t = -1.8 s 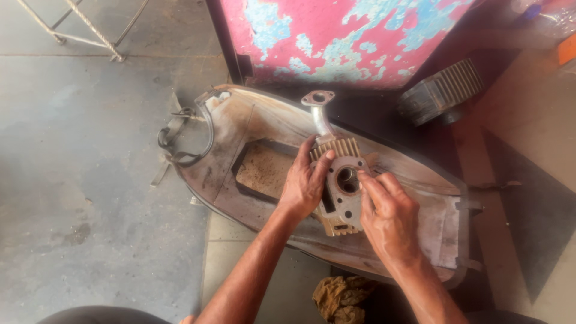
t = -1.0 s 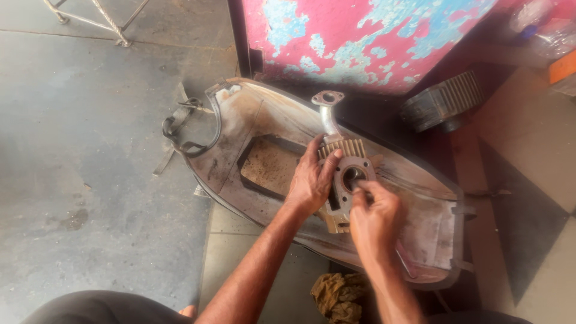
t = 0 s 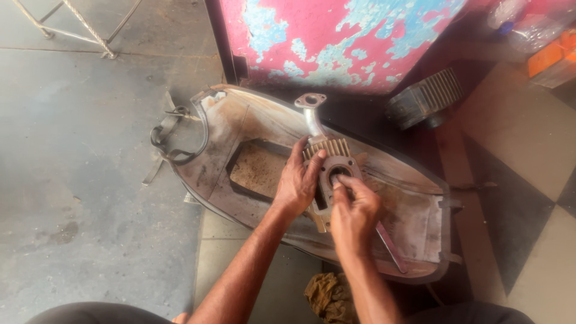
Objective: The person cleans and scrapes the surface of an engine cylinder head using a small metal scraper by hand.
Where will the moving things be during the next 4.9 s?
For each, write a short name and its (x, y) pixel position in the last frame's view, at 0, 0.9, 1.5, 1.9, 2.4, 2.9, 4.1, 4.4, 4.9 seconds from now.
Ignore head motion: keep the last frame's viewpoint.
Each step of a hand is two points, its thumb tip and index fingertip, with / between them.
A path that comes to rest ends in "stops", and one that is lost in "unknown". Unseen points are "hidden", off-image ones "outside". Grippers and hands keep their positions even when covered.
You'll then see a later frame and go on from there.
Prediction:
small metal scraper: (337, 181) (340, 181) (341, 177) (353, 176) (355, 179) (351, 173) stops
right hand: (339, 182)/(336, 174) (340, 189)/(338, 176) (342, 175)/(342, 168) (355, 184)/(354, 177) (357, 182)/(356, 179) (360, 177)/(354, 170) (365, 179)/(358, 174) (363, 182)/(356, 173) (357, 172)/(355, 166)

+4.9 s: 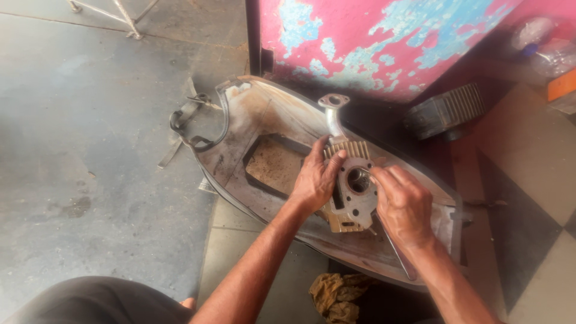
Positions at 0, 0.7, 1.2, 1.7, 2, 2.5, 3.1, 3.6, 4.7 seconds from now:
small metal scraper: (370, 176) (361, 174) (362, 175) (359, 180) (356, 176) (390, 170) (372, 175) (372, 174) (387, 189)
right hand: (372, 175)/(370, 169) (366, 177)/(361, 169) (360, 179)/(360, 172) (363, 189)/(359, 185) (355, 184)/(354, 175) (391, 178)/(390, 168) (380, 181)/(373, 174) (383, 180)/(375, 173) (380, 193)/(382, 181)

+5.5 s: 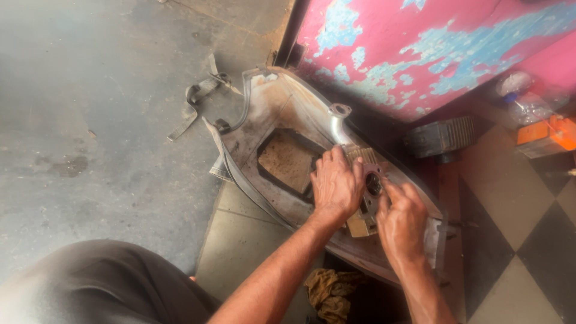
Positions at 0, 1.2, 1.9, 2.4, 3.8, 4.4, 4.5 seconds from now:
right hand: (386, 196)/(385, 180) (385, 194)/(384, 178) (381, 195)/(379, 178) (382, 189)/(381, 172) (383, 186)/(375, 181) (384, 184)/(375, 179) (384, 189)/(377, 181)

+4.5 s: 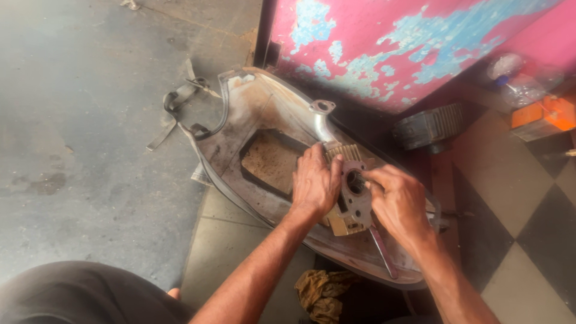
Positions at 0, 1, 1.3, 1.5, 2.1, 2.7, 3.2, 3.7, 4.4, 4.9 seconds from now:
finned metal cylinder head with intake pipe: (349, 185) (345, 184) (345, 183) (345, 185) (337, 176) (329, 199) (327, 205) (327, 211) (331, 212) (332, 200)
small metal scraper: (365, 182) (357, 184) (357, 183) (359, 184) (350, 179) (344, 198) (341, 207) (346, 212) (349, 214) (358, 209)
dirty grey scooter body panel: (311, 179) (311, 179) (311, 179) (311, 179) (311, 179) (311, 179) (311, 179) (315, 201) (316, 206) (320, 187)
left hand: (340, 156)/(323, 146) (338, 156)/(323, 151) (337, 155)/(321, 145) (337, 157)/(322, 149) (347, 167)/(317, 147) (324, 172)/(303, 170) (324, 177)/(304, 177) (329, 179)/(308, 172) (334, 209)/(311, 168) (330, 192)/(310, 169)
right hand: (372, 184)/(365, 175) (365, 189)/(361, 177) (360, 191)/(359, 182) (360, 193)/(358, 181) (353, 183)/(352, 173) (345, 212)/(344, 203) (341, 215)/(339, 209) (341, 219)/(341, 209) (344, 218)/(345, 207) (350, 212)/(351, 200)

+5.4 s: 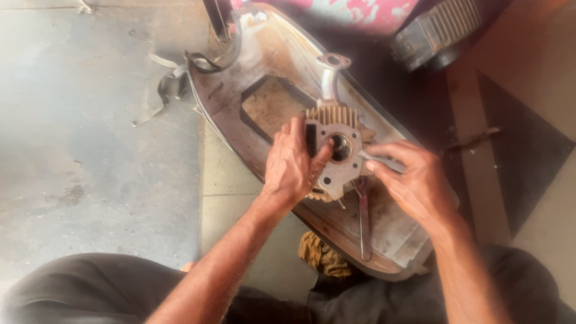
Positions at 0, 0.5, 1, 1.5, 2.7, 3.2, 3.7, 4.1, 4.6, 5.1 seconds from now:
small metal scraper: (378, 160) (364, 154) (356, 152) (351, 154) (355, 151) (355, 156) (339, 159) stops
left hand: (329, 143)/(306, 122) (317, 132)/(303, 116) (316, 134)/(302, 122) (319, 135)/(304, 119) (317, 136)/(305, 123) (316, 132)/(302, 115) stops
right hand: (367, 168)/(364, 152) (366, 158)/(356, 147) (369, 157)/(351, 150) (366, 163)/(353, 153) (362, 154)/(354, 148) (356, 161)/(353, 150) (345, 164)/(338, 154) (348, 164)/(338, 153) (347, 165)/(338, 156) (343, 160)/(338, 152)

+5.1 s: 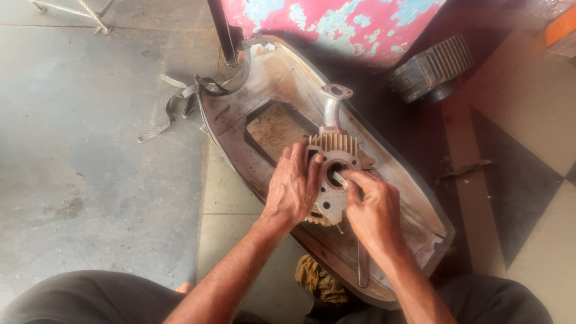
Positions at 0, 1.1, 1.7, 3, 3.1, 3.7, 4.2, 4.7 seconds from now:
right hand: (344, 185)/(340, 176) (349, 187)/(338, 178) (343, 191)/(339, 182) (338, 192)/(337, 181) (339, 193)/(337, 180) (341, 198)/(340, 184) (337, 200)/(338, 186) (340, 193)/(340, 181)

